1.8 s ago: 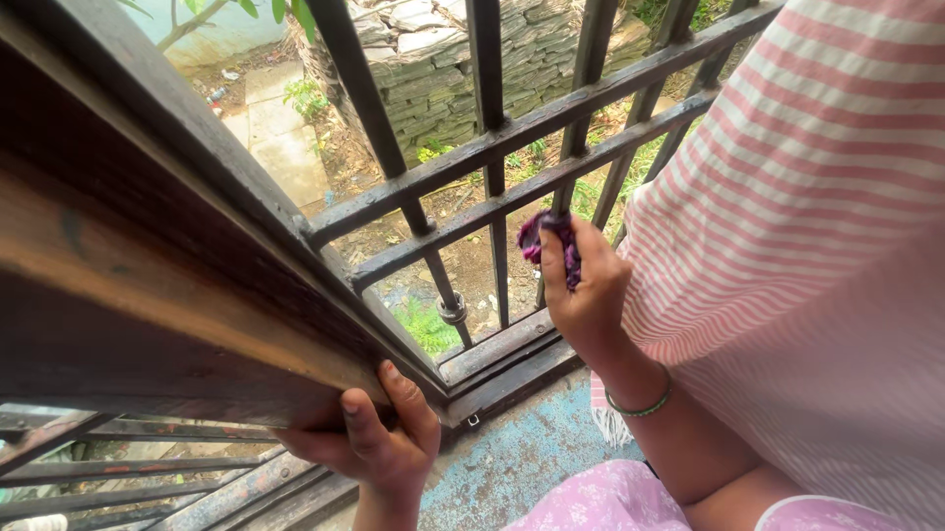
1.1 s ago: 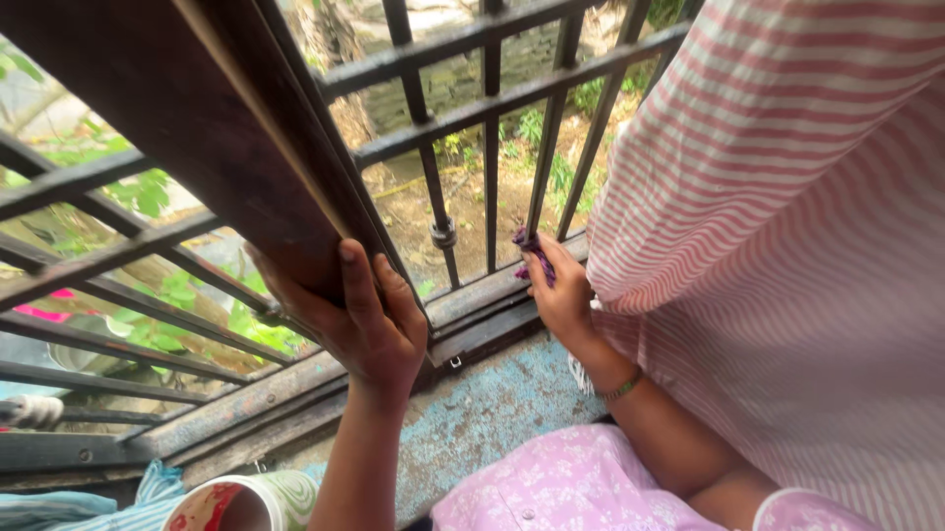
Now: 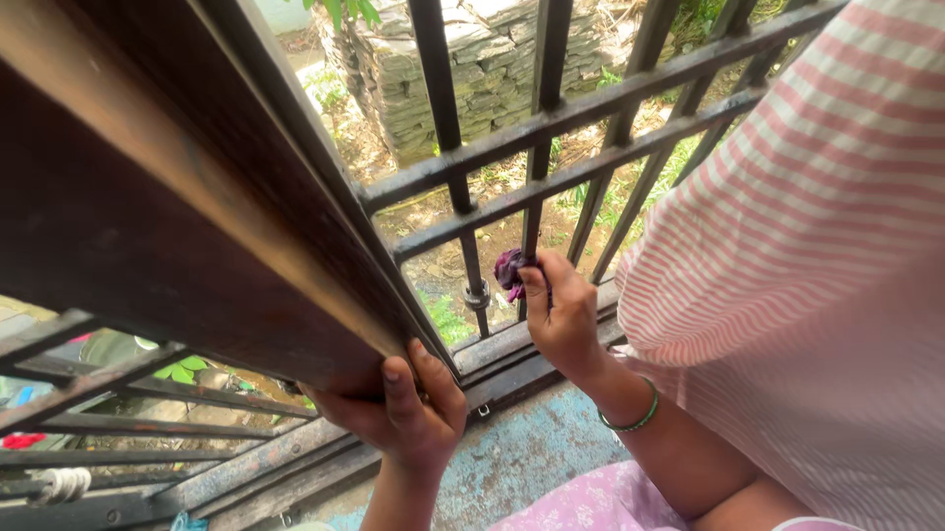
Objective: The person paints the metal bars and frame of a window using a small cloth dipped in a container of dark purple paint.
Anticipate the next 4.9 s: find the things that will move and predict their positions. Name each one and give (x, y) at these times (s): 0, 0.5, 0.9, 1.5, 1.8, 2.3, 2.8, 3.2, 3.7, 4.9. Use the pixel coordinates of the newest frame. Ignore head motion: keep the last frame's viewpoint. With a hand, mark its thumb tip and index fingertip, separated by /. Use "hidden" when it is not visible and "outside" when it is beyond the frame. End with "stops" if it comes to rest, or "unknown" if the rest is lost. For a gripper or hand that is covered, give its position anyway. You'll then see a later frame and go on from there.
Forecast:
small purple cloth: (511, 274) (537, 332) (488, 291) (482, 313) (478, 311) (487, 323) (469, 329) (455, 332) (509, 336) (480, 339)
left hand: (410, 355)/(390, 368) (409, 368)/(382, 376) (407, 369)/(380, 382) (410, 370)/(386, 389) (406, 372)/(380, 383) (407, 377)/(382, 391) (409, 366)/(380, 378) (411, 367)/(384, 376) (410, 359)/(387, 375) (421, 378)/(396, 392)
right hand: (526, 265)/(521, 260) (540, 336)/(531, 319) (506, 307)/(492, 271) (469, 309)/(465, 283) (461, 322)/(455, 299) (479, 341)/(486, 314) (476, 356)/(468, 318) (470, 356)/(461, 322) (524, 341)/(502, 316) (492, 327)/(476, 312)

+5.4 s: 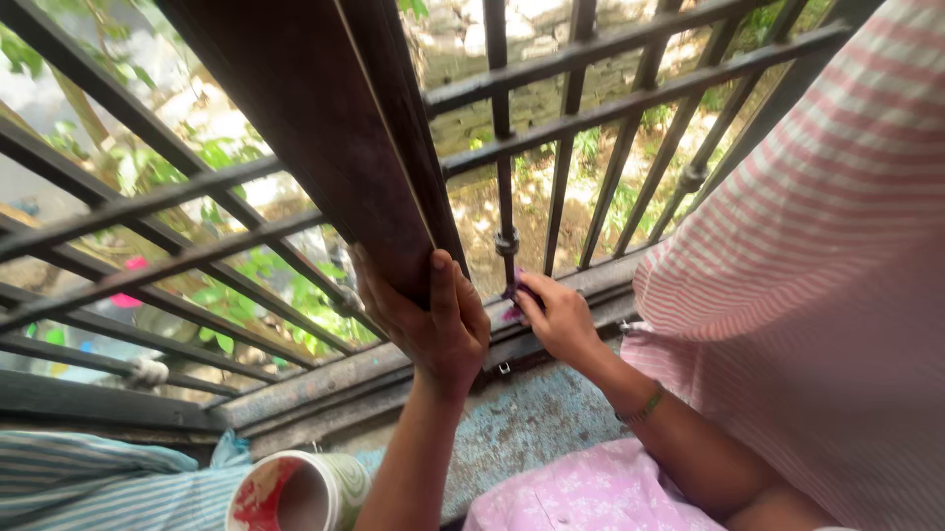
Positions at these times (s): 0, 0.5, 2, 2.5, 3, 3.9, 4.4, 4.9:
small purple cloth: (515, 298) (588, 206) (548, 200) (538, 192) (533, 261) (531, 184) (533, 258) (532, 259)
left hand: (454, 273)/(441, 254) (449, 281)/(433, 261) (451, 280)/(432, 267) (452, 278)/(437, 262) (449, 285)/(430, 273) (452, 277)/(434, 264) (453, 283)/(443, 259) (458, 274)/(463, 241)
right hand: (517, 291)/(517, 273) (583, 239)/(602, 189) (547, 177)/(566, 142) (548, 178)/(544, 177) (544, 247)/(536, 239) (560, 143)/(542, 134) (546, 241)/(539, 237) (544, 238)/(535, 229)

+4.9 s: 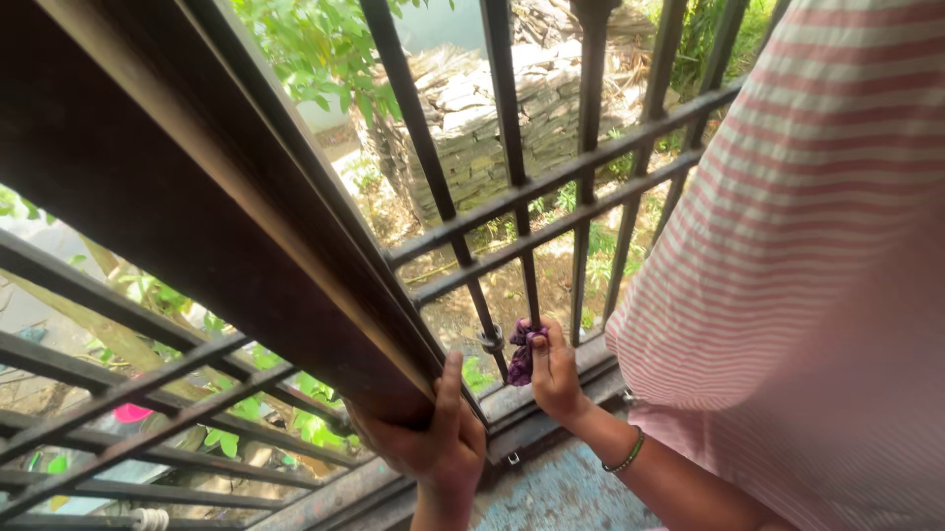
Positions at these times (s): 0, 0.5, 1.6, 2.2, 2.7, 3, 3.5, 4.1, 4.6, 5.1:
small purple cloth: (524, 351) (521, 306) (543, 401) (534, 476) (545, 467) (547, 437) (504, 333) (473, 341) (458, 325) (469, 350)
left hand: (449, 387)/(452, 355) (445, 385)/(449, 358) (453, 411)/(460, 382) (447, 409)/(454, 377) (448, 402)/(459, 375) (451, 406)/(459, 376) (447, 406)/(454, 379) (447, 411)/(454, 383) (452, 409)/(457, 380) (454, 407)/(459, 384)
right hand: (533, 330)/(524, 321) (539, 276)/(518, 265) (568, 392)/(564, 379) (528, 438)/(533, 424) (570, 454)/(569, 441) (581, 394)/(573, 392) (514, 334)/(509, 332) (469, 326)/(497, 288) (485, 291)/(463, 293) (490, 335)/(478, 324)

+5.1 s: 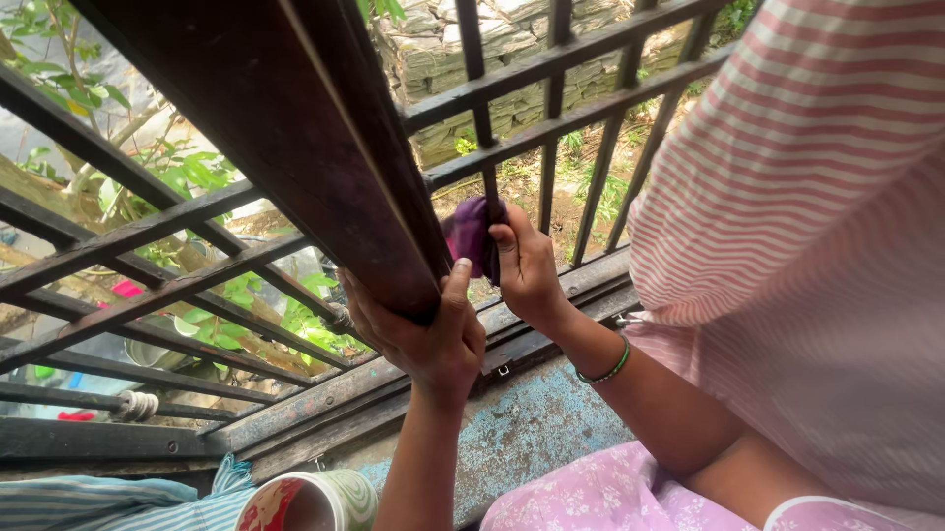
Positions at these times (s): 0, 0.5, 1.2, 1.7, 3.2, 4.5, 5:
small purple cloth: (474, 237) (550, 279) (496, 293) (495, 280) (532, 192) (599, 158) (623, 211)
right hand: (497, 222)/(484, 212) (563, 279)/(562, 265) (507, 299)/(509, 289) (504, 285)/(507, 274) (533, 185)/(545, 176) (591, 156)/(601, 151) (620, 206)/(633, 189)

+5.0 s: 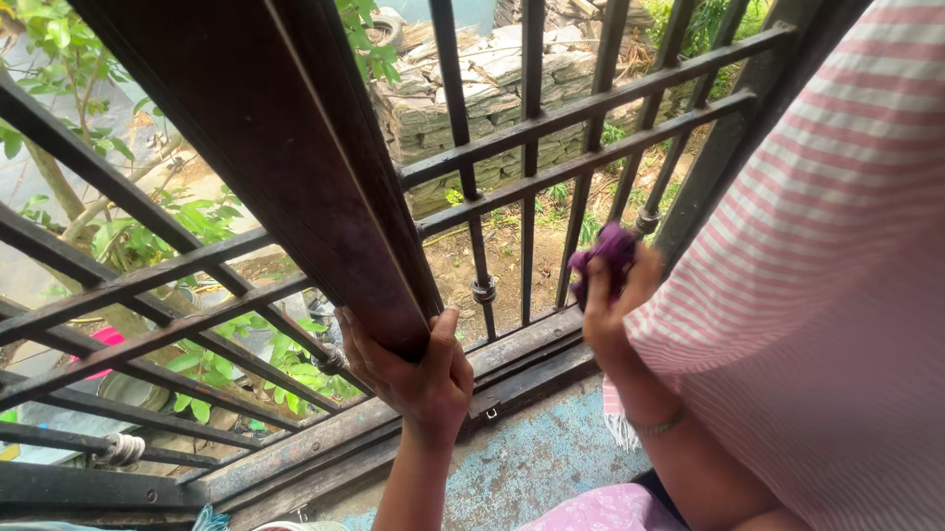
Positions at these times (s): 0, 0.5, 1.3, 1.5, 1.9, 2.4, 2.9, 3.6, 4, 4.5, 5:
small purple cloth: (604, 258) (640, 176) (591, 306) (549, 322) (540, 329) (589, 363) (540, 344) (502, 379) (503, 382) (514, 382) (597, 352)
left hand: (447, 327)/(454, 313) (453, 327)/(457, 311) (449, 321)/(454, 307) (448, 321)/(453, 307) (447, 317)/(455, 303) (451, 312)/(460, 299) (455, 421)/(417, 400) (463, 434)/(439, 396) (465, 433)/(441, 395) (462, 439)/(440, 403) (453, 448)/(437, 412)
right hand: (600, 253)/(613, 238) (627, 163)/(637, 172) (581, 314)/(593, 300) (552, 337)/(559, 316) (550, 352)/(542, 332) (538, 354)/(532, 328) (555, 367)/(541, 342) (517, 383)/(504, 372) (518, 402)/(497, 383) (536, 392)/(518, 375) (611, 293)/(624, 270)

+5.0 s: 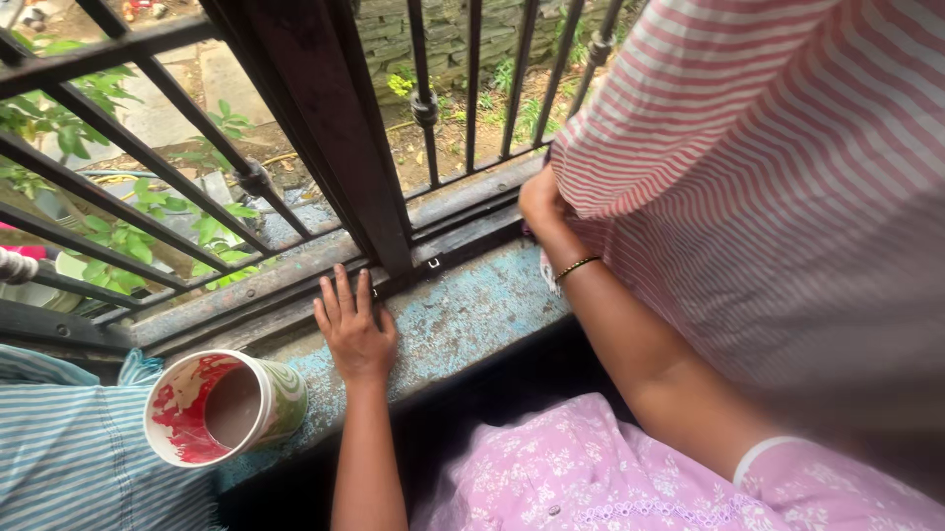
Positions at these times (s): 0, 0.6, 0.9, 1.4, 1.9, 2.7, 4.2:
small purple cloth: (527, 227) (549, 216) (517, 167) (423, 243) (457, 232) (405, 304) (296, 286)
left hand: (378, 306)/(361, 270) (378, 307)/(361, 271) (379, 306)/(359, 270) (376, 305)/(358, 269) (378, 307)/(360, 270) (368, 313)/(338, 275) (360, 334)/(287, 325)
right hand: (545, 167)/(560, 144) (560, 151)/(571, 149) (527, 175)/(523, 169) (443, 248)/(428, 232) (463, 251)/(458, 225) (423, 311)/(409, 292) (324, 296)/(306, 283)

